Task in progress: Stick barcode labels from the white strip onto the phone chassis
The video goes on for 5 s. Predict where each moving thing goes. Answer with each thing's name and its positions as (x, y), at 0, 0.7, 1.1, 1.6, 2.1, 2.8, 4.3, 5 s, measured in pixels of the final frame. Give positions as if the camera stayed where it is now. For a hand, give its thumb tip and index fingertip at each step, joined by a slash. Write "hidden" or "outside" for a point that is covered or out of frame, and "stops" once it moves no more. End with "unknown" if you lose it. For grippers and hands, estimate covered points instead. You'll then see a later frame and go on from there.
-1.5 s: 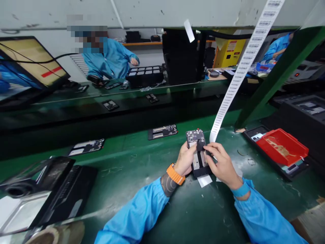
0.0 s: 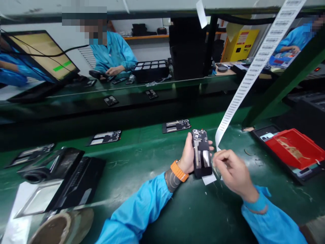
black phone chassis: (202, 153) (208, 160) (202, 162) (205, 152) (206, 154) (204, 133) (204, 154) (189, 146)
long white barcode label strip: (254, 70) (254, 70) (254, 70) (254, 70) (254, 70) (254, 70) (268, 48) (252, 78)
small white barcode label: hidden hidden hidden hidden hidden hidden (228, 144) (190, 176)
left hand: (190, 132)/(212, 144) (205, 141)/(218, 157) (210, 141)/(218, 153) (215, 126)/(232, 137) (214, 134)/(223, 145) (213, 112)/(227, 125) (198, 129)/(227, 145) (193, 134)/(200, 138)
right hand: (217, 160)/(217, 164) (210, 158)/(207, 159) (212, 158)/(209, 161) (228, 145)/(224, 145) (221, 148)/(218, 151) (299, 141)/(302, 147) (231, 146)/(229, 149) (189, 171)/(195, 175)

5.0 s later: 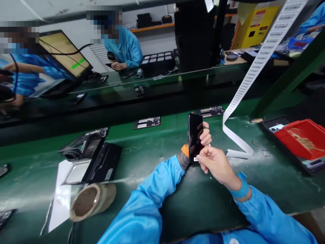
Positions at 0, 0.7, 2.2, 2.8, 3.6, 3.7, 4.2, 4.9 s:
black phone chassis: (196, 137) (199, 133) (157, 88) stops
black phone chassis: (211, 112) (211, 112) (223, 104) (221, 133) (215, 142) (213, 141) (214, 143) (217, 143)
small white barcode label: (196, 159) (207, 141) hidden hidden hidden hidden hidden hidden
left hand: (199, 124)/(206, 127) (187, 120)/(197, 126) (225, 112)/(222, 105) (219, 125)/(220, 118) (221, 131)/(220, 135) (217, 127)/(218, 133) (219, 127)/(225, 134) (209, 124)/(228, 136)
right hand: (195, 155)/(201, 160) (206, 150)/(207, 141) (227, 134)/(224, 137) (224, 132)/(226, 123) (226, 135)/(226, 133) (223, 139)/(220, 136) (222, 140)/(221, 141) (218, 141)/(212, 138)

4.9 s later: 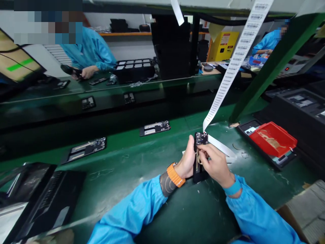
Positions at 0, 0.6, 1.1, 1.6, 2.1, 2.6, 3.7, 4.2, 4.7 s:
black phone chassis: (201, 157) (205, 156) (196, 123) (205, 137) (201, 157) (189, 151) (182, 142) (162, 111) (150, 94)
long white barcode label strip: (235, 66) (235, 66) (235, 66) (258, 35) (250, 39) (236, 65) stops
right hand: (202, 151)/(196, 149) (204, 152)/(203, 157) (274, 132)/(273, 137) (227, 132)/(226, 125) (223, 143)/(218, 140) (225, 142)/(226, 143) (195, 154)/(192, 151) unknown

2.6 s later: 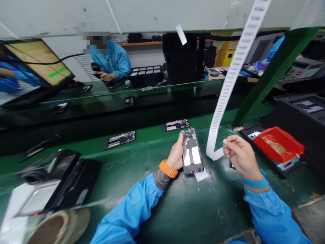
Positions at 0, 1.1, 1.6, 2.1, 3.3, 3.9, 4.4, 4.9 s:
black phone chassis: (191, 151) (180, 143) (167, 111) (161, 97) (148, 97) stops
black phone chassis: (176, 125) (176, 125) (176, 125) (176, 125) (189, 151) (192, 153) (190, 151) (195, 156)
left hand: (183, 132)/(192, 138) (160, 128)/(169, 130) unknown
right hand: (224, 143)/(225, 144) (196, 153)/(193, 150) unknown

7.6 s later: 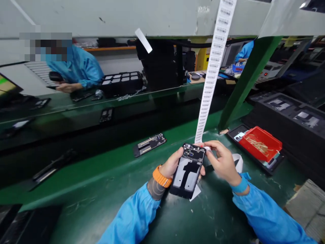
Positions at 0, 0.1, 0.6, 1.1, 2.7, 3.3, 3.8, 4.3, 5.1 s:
black phone chassis: hidden hidden hidden (154, 169) hidden (129, 112) stops
black phone chassis: (150, 144) (150, 144) (150, 144) (150, 144) (150, 144) (176, 129) (210, 149) (190, 148) (173, 164)
long white barcode label strip: (212, 73) (211, 75) (210, 80) stops
small white barcode label: hidden hidden (215, 143) (176, 181) hidden hidden hidden hidden hidden
left hand: (181, 147)/(204, 148) (182, 146)/(205, 157) (184, 146)/(196, 155) (171, 139)/(175, 141) unknown
right hand: (208, 150)/(205, 146) (208, 151)/(203, 148) (216, 145)/(218, 145) (175, 178)/(180, 180) (192, 159)/(190, 159) (191, 160)/(190, 161) (200, 147)/(197, 149) (201, 154)/(195, 151) (200, 162)/(202, 166)

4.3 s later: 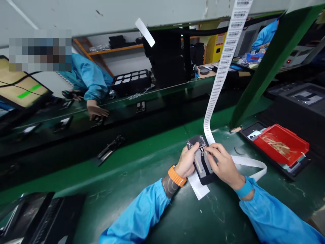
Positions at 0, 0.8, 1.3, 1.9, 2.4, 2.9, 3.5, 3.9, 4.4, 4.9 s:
black phone chassis: (202, 160) (198, 163) (204, 169) (209, 170) (199, 144) (202, 166) (203, 173) (202, 176) (187, 161) (182, 160)
long white barcode label strip: (222, 71) (222, 71) (222, 71) (222, 71) (222, 71) (221, 65) (220, 72) (225, 67) (222, 76) (222, 76)
small white barcode label: hidden hidden hidden hidden hidden hidden hidden hidden (214, 156) (186, 185)
left hand: (201, 142)/(201, 142) (187, 135)/(201, 145) (191, 138)/(205, 152) (196, 137)/(211, 150) (196, 120)/(210, 131) (192, 134)/(217, 146) (192, 141)/(218, 153) (193, 141)/(218, 151) (179, 136)/(184, 141) (176, 134)/(188, 138)
right hand: (210, 154)/(204, 150) (210, 162)/(212, 167) (203, 162)/(196, 160) (211, 162)/(212, 167) (285, 135)/(287, 139) (219, 148)/(215, 145) (220, 150)/(215, 148) (220, 152)/(217, 154) (215, 157)/(218, 157) (186, 182)/(190, 184)

